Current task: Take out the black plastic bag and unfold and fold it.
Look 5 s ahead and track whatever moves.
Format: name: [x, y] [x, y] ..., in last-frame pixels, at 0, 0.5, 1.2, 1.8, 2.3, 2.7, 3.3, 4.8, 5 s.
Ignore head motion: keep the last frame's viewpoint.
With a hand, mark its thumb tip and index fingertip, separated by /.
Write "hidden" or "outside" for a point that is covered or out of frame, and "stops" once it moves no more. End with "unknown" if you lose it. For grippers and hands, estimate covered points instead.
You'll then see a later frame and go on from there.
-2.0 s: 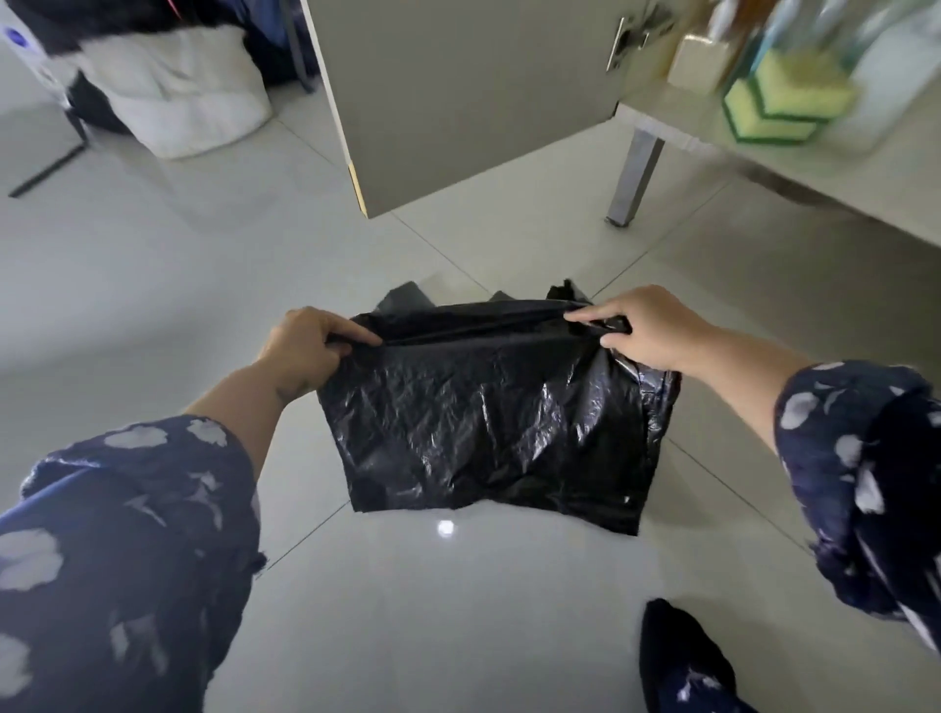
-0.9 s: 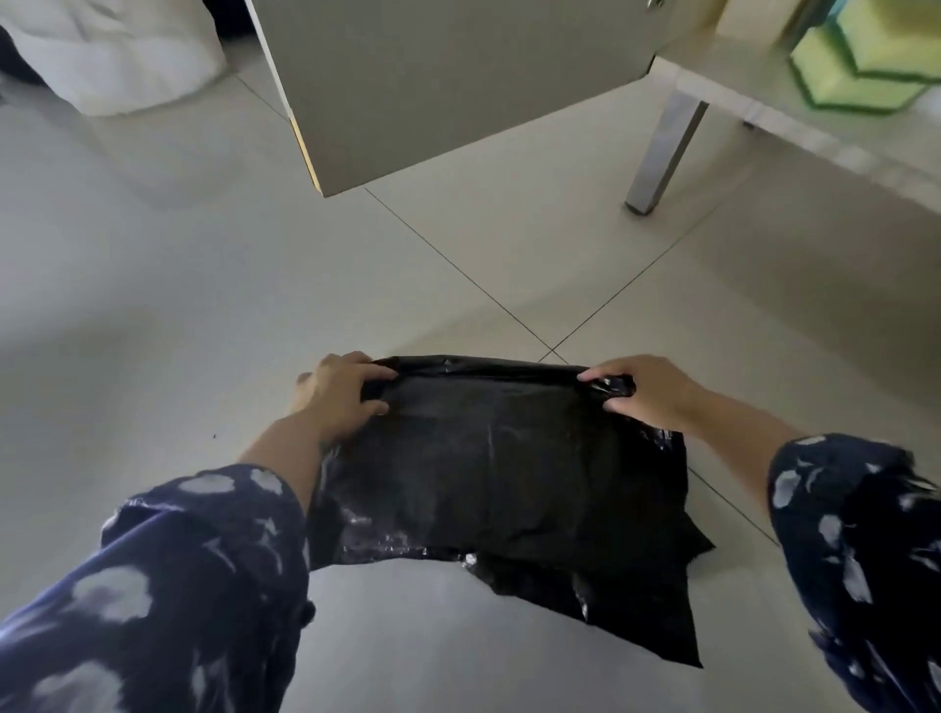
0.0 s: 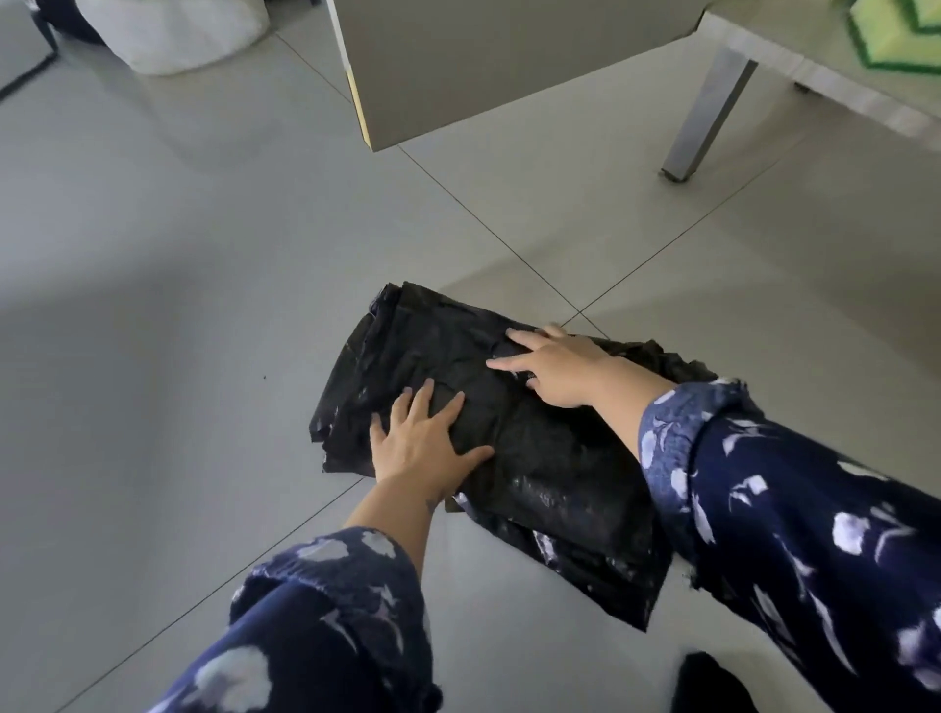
black plastic bag: [500, 441] [503, 408] [528, 431] [617, 285] outside outside outside outside outside
left hand: [495, 441]/[461, 381] [461, 391]/[442, 342] [479, 427]/[466, 361] [481, 163]/[479, 97] outside outside outside outside outside
right hand: [531, 373]/[484, 358] [556, 371]/[556, 334] [600, 415]/[573, 359] [820, 153]/[878, 91] outside outside outside outside outside

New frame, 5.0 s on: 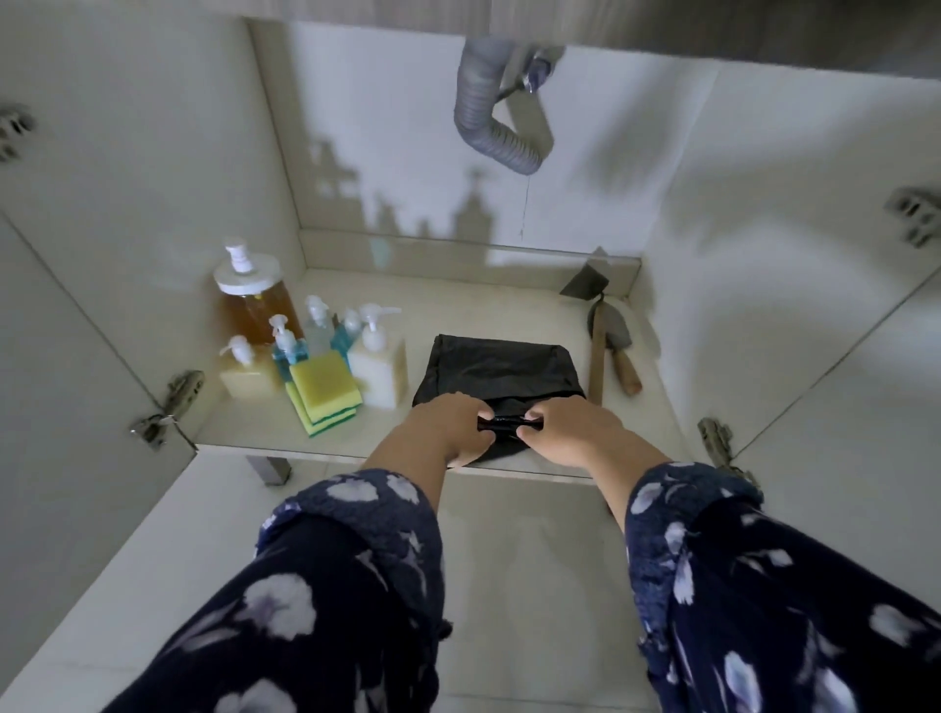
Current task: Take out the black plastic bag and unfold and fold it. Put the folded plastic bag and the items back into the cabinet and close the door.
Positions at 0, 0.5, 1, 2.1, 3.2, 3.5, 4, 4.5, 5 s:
black plastic bag: [497, 385] [515, 363] stops
wood-grain cabinet door: [860, 426] [860, 426] [860, 426] [849, 539] [679, 361] [681, 348] [704, 329] [631, 262] [631, 262]
left hand: [490, 429]/[492, 409] [602, 442]/[585, 400] unknown
right hand: [519, 423]/[527, 414] [720, 434]/[695, 442] unknown

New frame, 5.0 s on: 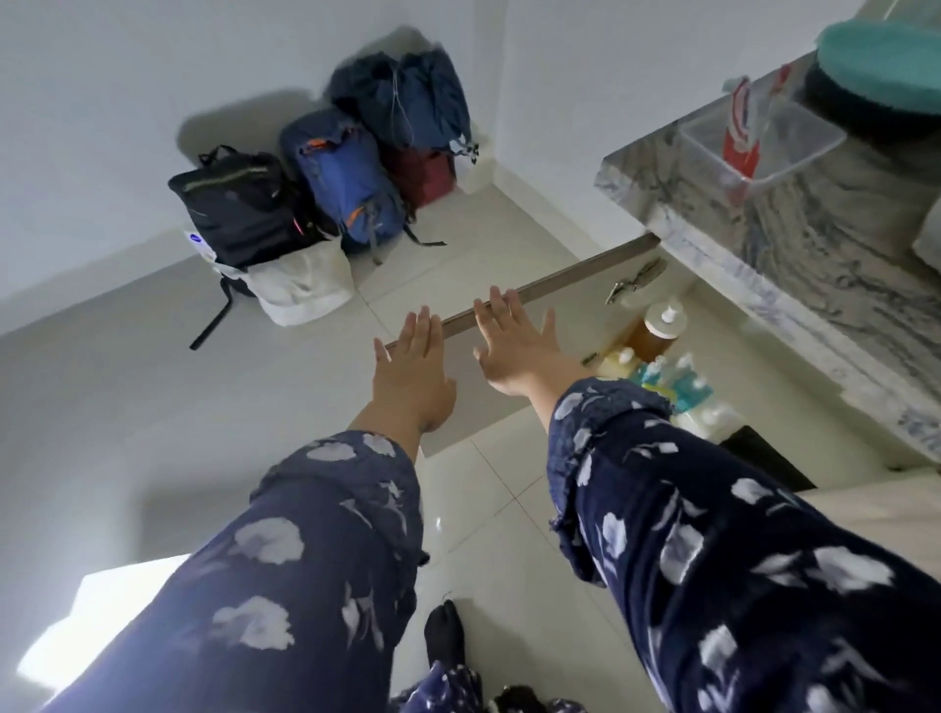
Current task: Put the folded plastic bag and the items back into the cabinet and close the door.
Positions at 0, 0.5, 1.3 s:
wood-grain cabinet door: [544, 335] [558, 360] [646, 421]
left hand: [452, 372]/[430, 313] [497, 429]/[463, 361] [660, 423]/[681, 371]
right hand: [479, 341]/[479, 294] [526, 387]/[506, 330] [735, 493]/[731, 424]

